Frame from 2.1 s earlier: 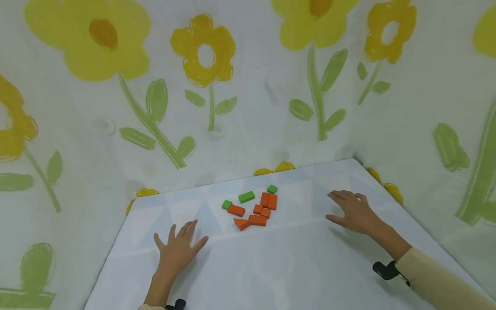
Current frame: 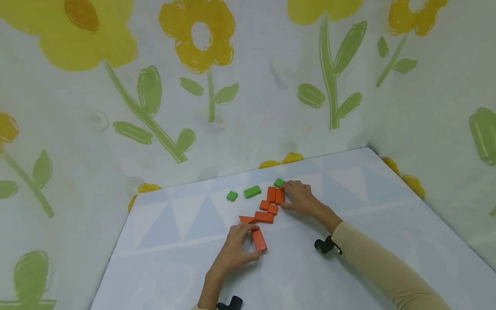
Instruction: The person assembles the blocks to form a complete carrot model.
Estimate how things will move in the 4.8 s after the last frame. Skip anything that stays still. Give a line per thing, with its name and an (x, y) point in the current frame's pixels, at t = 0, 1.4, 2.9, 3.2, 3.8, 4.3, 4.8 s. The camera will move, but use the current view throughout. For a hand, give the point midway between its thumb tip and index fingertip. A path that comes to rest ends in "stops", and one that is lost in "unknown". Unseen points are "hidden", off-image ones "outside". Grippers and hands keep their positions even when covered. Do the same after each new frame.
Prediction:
orange rectangular block: (280, 196) (267, 237) stops
orange rectangular block: (271, 194) (271, 194) (270, 194) (271, 194) (270, 226) (272, 234) (273, 236)
right hand: (279, 197) (266, 240) (270, 195) (271, 195) (273, 229) (274, 237) (274, 224)

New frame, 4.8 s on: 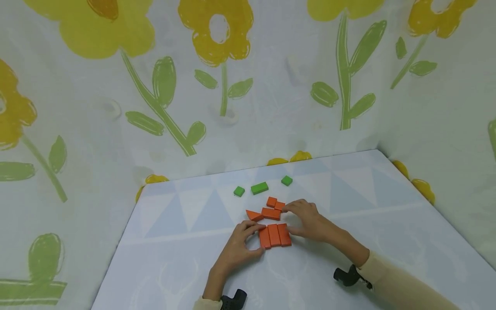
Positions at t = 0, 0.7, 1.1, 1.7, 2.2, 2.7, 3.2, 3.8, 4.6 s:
small orange square block: (280, 206) (281, 205) (282, 222) (274, 249) stops
small orange square block: (271, 201) (271, 201) (271, 201) (271, 201) (271, 201) (271, 201) (272, 201) (280, 220) (286, 251)
right hand: (282, 222) (281, 208) (282, 225) (274, 252) (276, 254) (274, 204) (272, 203) (280, 224) (286, 254)

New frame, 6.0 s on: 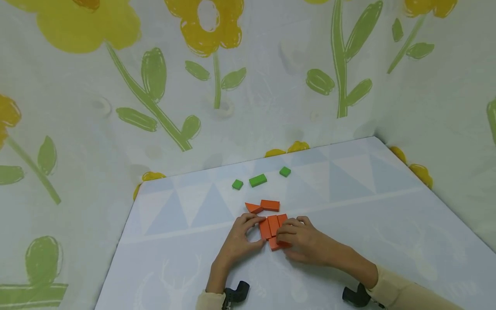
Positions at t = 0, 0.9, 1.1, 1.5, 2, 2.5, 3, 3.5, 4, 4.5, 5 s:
orange rectangular block: (270, 205) (271, 204) (275, 200) (281, 220) (285, 255) (284, 257) (283, 252) stops
right hand: (279, 247) (274, 206) (277, 203) (285, 223) (289, 257) (286, 259) (286, 255) (288, 254) (273, 211) (253, 207) (251, 209)

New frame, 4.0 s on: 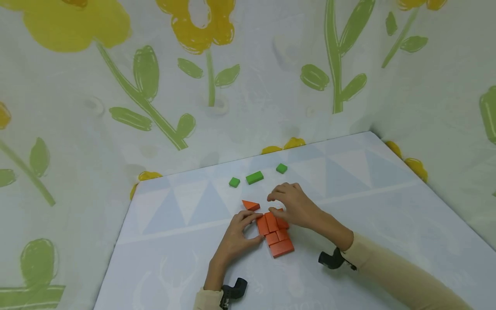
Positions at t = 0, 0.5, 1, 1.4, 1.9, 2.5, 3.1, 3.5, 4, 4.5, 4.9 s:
orange triangular block: (250, 205) (250, 205) (249, 205) (252, 200) (269, 212) (285, 252) (286, 258) stops
right hand: (269, 209) (249, 204) (248, 207) (252, 204) (268, 215) (285, 254) (286, 261) (285, 247) (269, 192) (258, 176) (261, 182)

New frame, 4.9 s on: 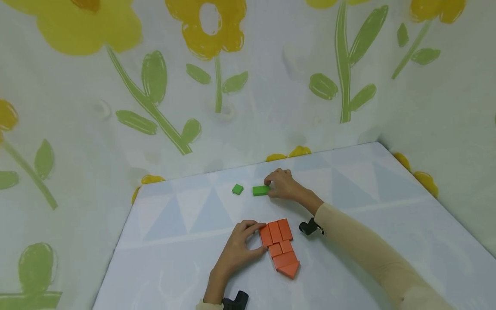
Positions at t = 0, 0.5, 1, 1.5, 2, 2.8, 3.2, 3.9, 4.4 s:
green rectangular block: (261, 190) (269, 212) stops
small green square block: (237, 189) (237, 189) (237, 189) (237, 189) (237, 189) (252, 207) (254, 211) stops
small green square block: (286, 176) (286, 176) (286, 176) (286, 176) (286, 176) (286, 176) (286, 176) (285, 176) (281, 192)
right hand: (266, 190) (274, 211) (274, 209) (247, 187) (238, 188) (252, 207) (255, 211) (283, 179) (279, 196)

